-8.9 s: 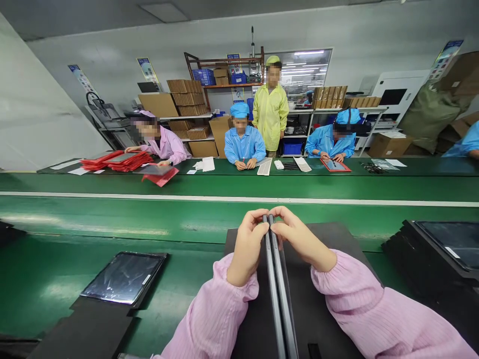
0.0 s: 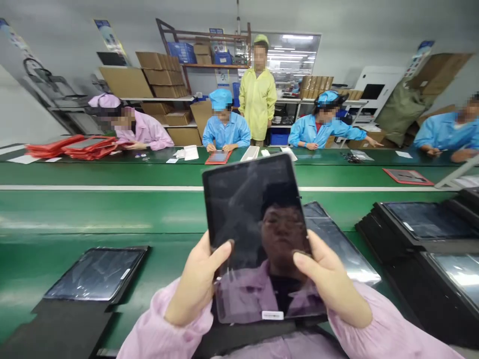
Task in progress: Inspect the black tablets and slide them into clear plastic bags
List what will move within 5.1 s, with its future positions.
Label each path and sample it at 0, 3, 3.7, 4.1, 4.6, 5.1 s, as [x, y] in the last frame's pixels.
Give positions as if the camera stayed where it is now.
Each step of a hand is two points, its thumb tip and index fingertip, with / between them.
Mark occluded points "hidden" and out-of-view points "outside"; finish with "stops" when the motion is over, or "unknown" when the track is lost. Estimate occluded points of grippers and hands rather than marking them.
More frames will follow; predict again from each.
black tablet in clear film: [428, 220] [245, 271] [246, 267] [244, 273] [244, 271] [242, 264]
black foam tray: [442, 246] [284, 266] [276, 260] stops
left hand: [232, 236]/[221, 215] [227, 231]/[221, 217] [219, 334]/[223, 339] [180, 271]/[179, 281] [212, 337]/[217, 327] [220, 320]/[231, 310]

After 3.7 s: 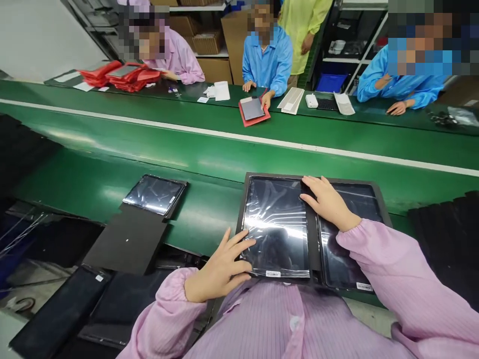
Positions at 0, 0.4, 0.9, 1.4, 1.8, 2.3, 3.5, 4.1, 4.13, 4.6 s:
black tablet in clear film: [275, 225] [272, 229] [273, 228] [274, 224] [272, 227] [272, 211] stops
black tablet in clear film: [350, 239] [350, 239] [350, 239] [350, 239] [350, 239] [350, 239] [353, 226] [352, 239] [352, 239] [370, 248]
left hand: [245, 270]/[247, 273] [213, 213]/[212, 220] [240, 273]/[245, 268] [248, 263]/[257, 258] [296, 212]/[289, 199] [332, 254]/[320, 261] unknown
right hand: [300, 193]/[297, 181] [323, 184]/[320, 173] [292, 199]/[298, 179] [330, 269]/[313, 258] [422, 261]/[413, 245] [430, 266]/[420, 251] [398, 281]/[380, 289] [373, 221]/[375, 217] [372, 220]/[373, 218] [398, 226]/[387, 214]

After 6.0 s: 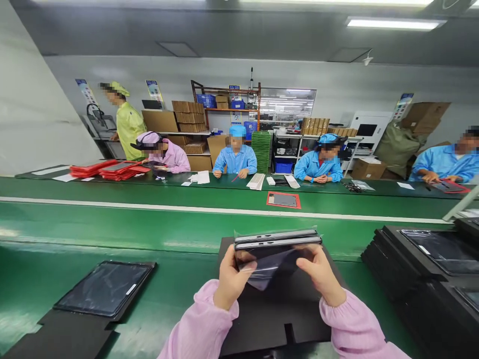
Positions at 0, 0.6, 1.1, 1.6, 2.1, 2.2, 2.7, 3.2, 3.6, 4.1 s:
black tablet in clear film: [277, 236] [283, 270] [283, 268] [306, 268] [280, 279] [278, 277] stops
black tablet in clear film: [278, 251] [285, 283] [286, 280] [283, 281] [272, 281] stops
left hand: [254, 260]/[245, 255] [257, 301]/[253, 275] [257, 298]/[252, 270] [252, 226]/[255, 235] [264, 225]/[264, 217] [263, 226]/[264, 218] [263, 227]/[264, 220] [263, 227]/[264, 220] [264, 228]/[264, 219] [266, 234]/[265, 219]
right hand: [294, 258]/[293, 247] [308, 284]/[303, 263] [309, 282]/[303, 261] [293, 265]/[280, 244] [270, 235]/[268, 231] [269, 228]/[266, 221] [268, 228]/[264, 223] [267, 228]/[264, 222] [267, 229]/[263, 223] [268, 234]/[264, 222]

